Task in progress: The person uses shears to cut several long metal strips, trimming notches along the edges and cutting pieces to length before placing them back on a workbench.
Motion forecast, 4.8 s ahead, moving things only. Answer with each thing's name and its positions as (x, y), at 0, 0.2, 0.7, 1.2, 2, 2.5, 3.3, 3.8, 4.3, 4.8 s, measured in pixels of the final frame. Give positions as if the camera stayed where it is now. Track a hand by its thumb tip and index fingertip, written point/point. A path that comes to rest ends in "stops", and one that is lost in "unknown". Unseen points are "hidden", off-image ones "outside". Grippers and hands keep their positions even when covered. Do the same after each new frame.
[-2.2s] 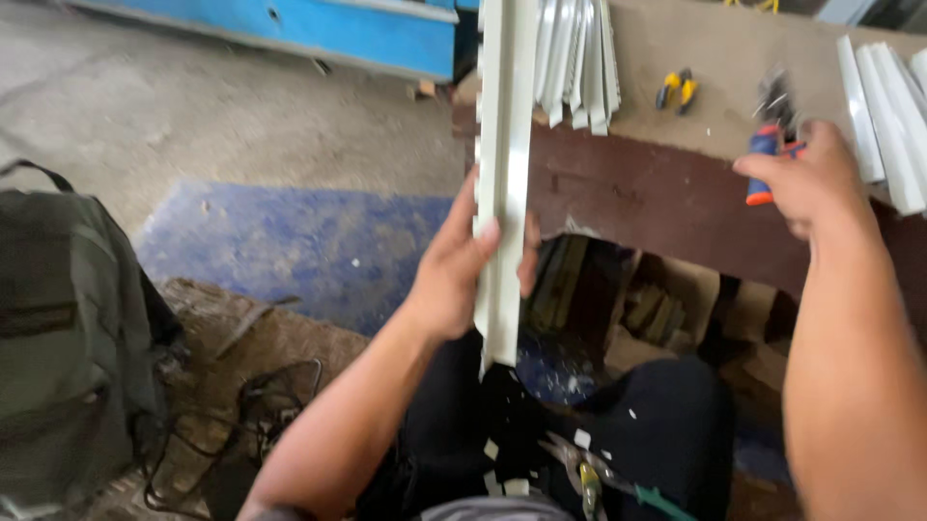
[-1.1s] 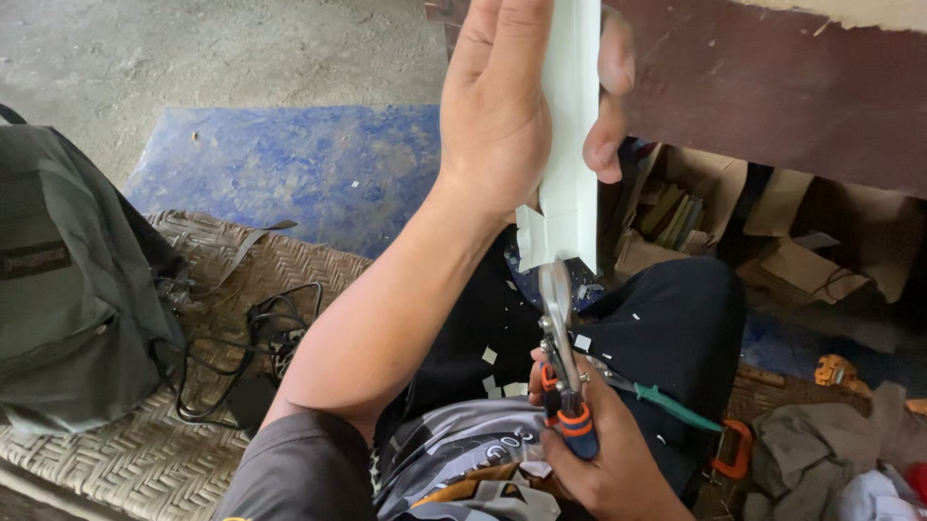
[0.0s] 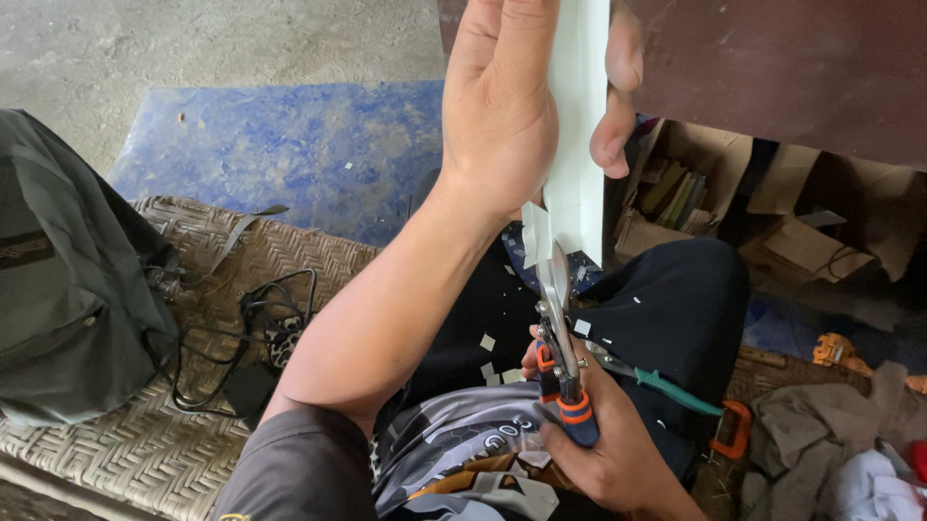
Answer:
long white notched metal strip: (579, 80) (583, 83) (584, 89) (589, 94) (596, 101) (591, 103) (566, 79) (516, 69) (520, 97) (529, 115)
left hand: outside/(605, 33) outside/(611, 50) outside/(613, 58) (548, 3)/(605, 42) (548, 28)/(603, 38) (547, 34)/(603, 29) outside/(565, 26) outside (490, 11)/(515, 22) (509, 43)/(524, 44)
right hand: (547, 427)/(540, 331) (546, 431)/(541, 332) (549, 433)/(540, 333) (540, 422)/(534, 352) (543, 434)/(531, 346) (533, 418)/(527, 369) (539, 428)/(533, 357) (536, 431)/(532, 356) (535, 426)/(532, 347) (535, 430)/(527, 371)

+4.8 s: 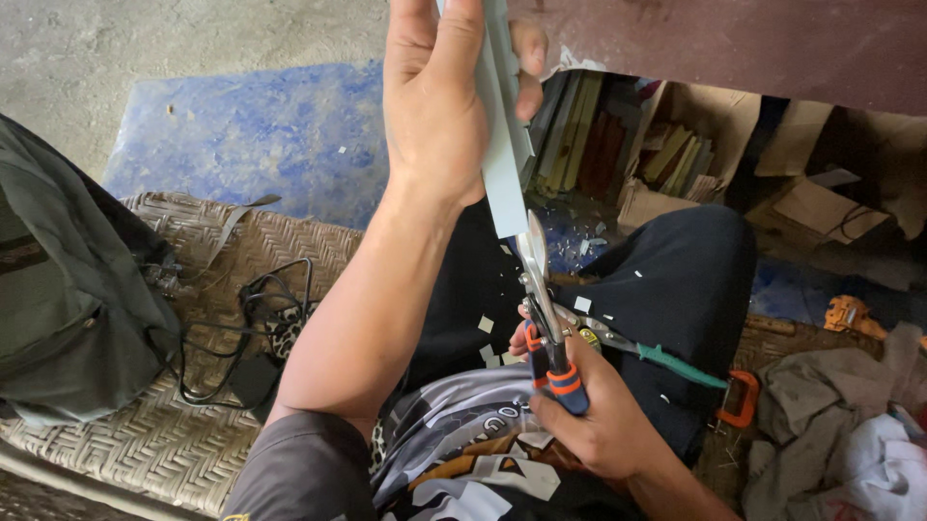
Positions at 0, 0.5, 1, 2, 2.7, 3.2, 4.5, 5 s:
long white notched metal strip: (497, 69) (510, 80) (512, 79) (508, 80) (497, 51) outside (267, 159) (277, 152)
blue and orange handled tin snips: (546, 324) (543, 329) (542, 334) (542, 342) (541, 351) (559, 327) (566, 304) (556, 298)
left hand: outside (473, 14)/(496, 6) (481, 29)/(497, 13) (478, 52)/outside outside (461, 1)/outside (360, 159)/(342, 140) (354, 157)/(345, 138)
right hand: (536, 402)/(525, 344) (527, 396)/(517, 333) (535, 399)/(520, 334) (530, 392)/(519, 337) (541, 427)/(516, 350) (550, 403)/(527, 326) (548, 399)/(531, 289) (544, 397)/(528, 290)

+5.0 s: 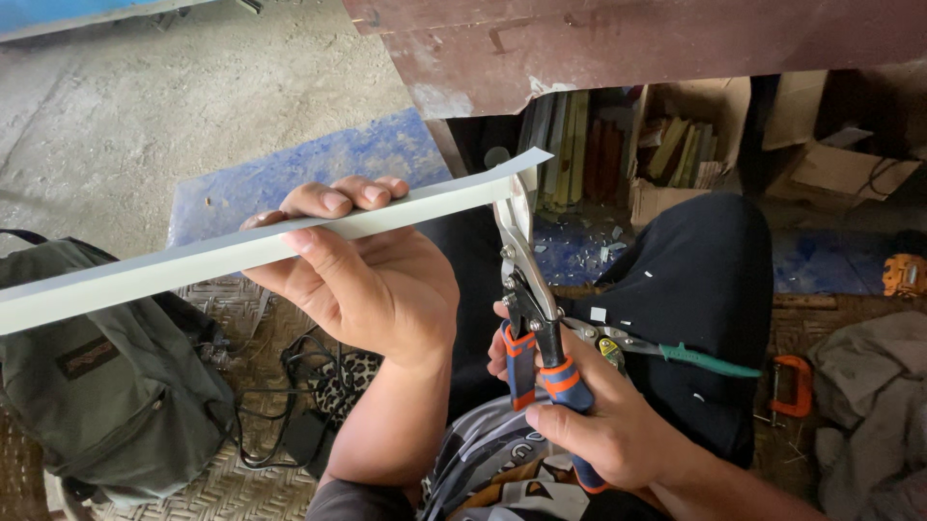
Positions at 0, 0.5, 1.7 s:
long white notched metal strip: (232, 252) (240, 251) (218, 157)
left hand: (299, 240)/(291, 225) (307, 237)/(298, 224) (271, 171)/(284, 146)
right hand: (535, 417)/(508, 315) (510, 390)/(501, 349) (529, 410)/(511, 359)

